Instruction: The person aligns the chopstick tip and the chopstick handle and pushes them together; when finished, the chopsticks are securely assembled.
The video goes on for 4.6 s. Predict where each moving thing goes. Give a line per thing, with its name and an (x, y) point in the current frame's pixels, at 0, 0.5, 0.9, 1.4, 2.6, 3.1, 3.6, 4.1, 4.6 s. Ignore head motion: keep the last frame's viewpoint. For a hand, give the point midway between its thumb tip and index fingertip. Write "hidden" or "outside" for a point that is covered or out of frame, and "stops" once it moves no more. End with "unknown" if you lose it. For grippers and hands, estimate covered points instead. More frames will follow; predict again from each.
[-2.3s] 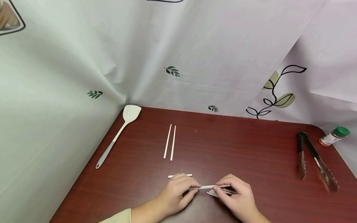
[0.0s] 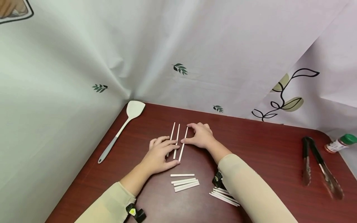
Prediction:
white chopstick tip: (224, 191) (224, 191) (224, 191) (224, 191) (224, 191) (231, 193) stops
left hand: (177, 157) (175, 153) (175, 153) (176, 154) (191, 179) (191, 182) (190, 183) stops
right hand: (182, 134) (181, 133) (181, 132) (186, 127) (227, 170) (218, 192) (217, 196) stops

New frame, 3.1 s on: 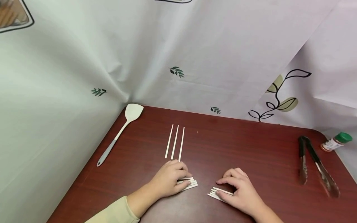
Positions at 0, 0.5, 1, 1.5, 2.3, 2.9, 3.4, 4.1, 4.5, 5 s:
white chopstick handle: (183, 178) (183, 179) (182, 180) (183, 180) (186, 173) (193, 180) (196, 184) (198, 188) (198, 189) (199, 190)
white chopstick tip: (225, 191) (224, 192) (224, 191) (224, 192) (228, 183) (227, 185) (224, 189) (221, 194) stops
left hand: (189, 182) (188, 183) (187, 184) (187, 185) (191, 177) (197, 183) (199, 188) (202, 192) (202, 194) (201, 196)
right hand: (215, 192) (214, 196) (214, 195) (213, 195) (218, 183) (215, 186) (211, 190) (207, 196) stops

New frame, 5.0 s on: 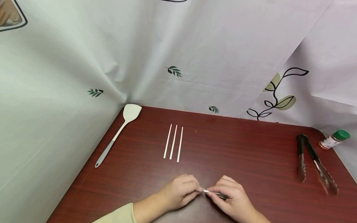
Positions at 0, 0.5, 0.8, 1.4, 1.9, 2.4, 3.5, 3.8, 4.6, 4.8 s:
white chopstick handle: (198, 190) (198, 191) (199, 192) (199, 193) (202, 189) (209, 199) (202, 176) (201, 171) (195, 166) (193, 163)
white chopstick tip: (220, 195) (220, 195) (219, 196) (220, 196) (226, 188) (225, 175) (210, 155) (206, 151) (198, 146) (197, 143)
left hand: (200, 196) (200, 196) (200, 197) (202, 198) (202, 195) (207, 213) (199, 186) (200, 180) (194, 175) (193, 173)
right hand: (205, 196) (205, 197) (205, 198) (205, 199) (215, 192) (223, 168) (208, 149) (203, 144) (196, 146) (195, 144)

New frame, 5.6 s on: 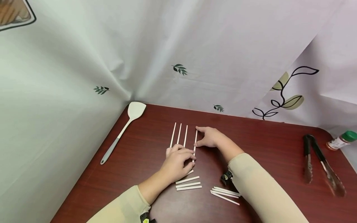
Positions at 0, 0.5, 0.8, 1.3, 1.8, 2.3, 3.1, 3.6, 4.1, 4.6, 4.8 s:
white chopstick handle: (187, 173) (187, 173) (187, 173) (187, 173) (187, 173) (187, 173) (189, 176) (190, 181) stops
left hand: (192, 163) (190, 161) (189, 161) (189, 161) (188, 161) (189, 162) (189, 173) (191, 183) (193, 186) (195, 183) (195, 181)
right hand: (193, 136) (190, 134) (189, 134) (189, 134) (190, 134) (198, 132) (227, 163) (220, 192) (218, 195) stops

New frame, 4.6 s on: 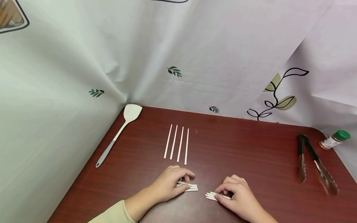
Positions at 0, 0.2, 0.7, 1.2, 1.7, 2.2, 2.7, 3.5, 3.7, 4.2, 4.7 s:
white chopstick handle: (184, 183) (184, 181) (184, 178) (191, 183) (193, 191) (197, 196) (197, 197) (198, 198) stops
white chopstick tip: (222, 195) (223, 194) (227, 185) (222, 194) (218, 196) (219, 201) stops
left hand: (190, 184) (190, 182) (189, 178) (195, 187) (198, 195) (200, 200) (200, 202) (200, 204) (200, 204) (200, 205) (203, 206)
right hand: (214, 199) (215, 197) (219, 185) (211, 196) (208, 203) (207, 203) (206, 203) stops

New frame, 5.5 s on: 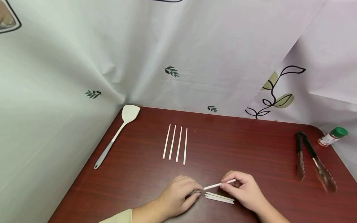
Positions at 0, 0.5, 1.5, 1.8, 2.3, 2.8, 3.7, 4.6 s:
white chopstick handle: (202, 190) (208, 178) (204, 172) (202, 170) (198, 165) (193, 159) (192, 156) (191, 156)
white chopstick tip: (225, 183) (223, 158) (207, 151) (203, 149) (200, 145) (194, 139) stops
left hand: (200, 195) (205, 196) (203, 181) (201, 180) (197, 174) (191, 166) (189, 163) (190, 162)
right hand: (221, 188) (222, 155) (206, 150) (202, 150) (197, 147) (191, 141) (189, 139) (189, 138)

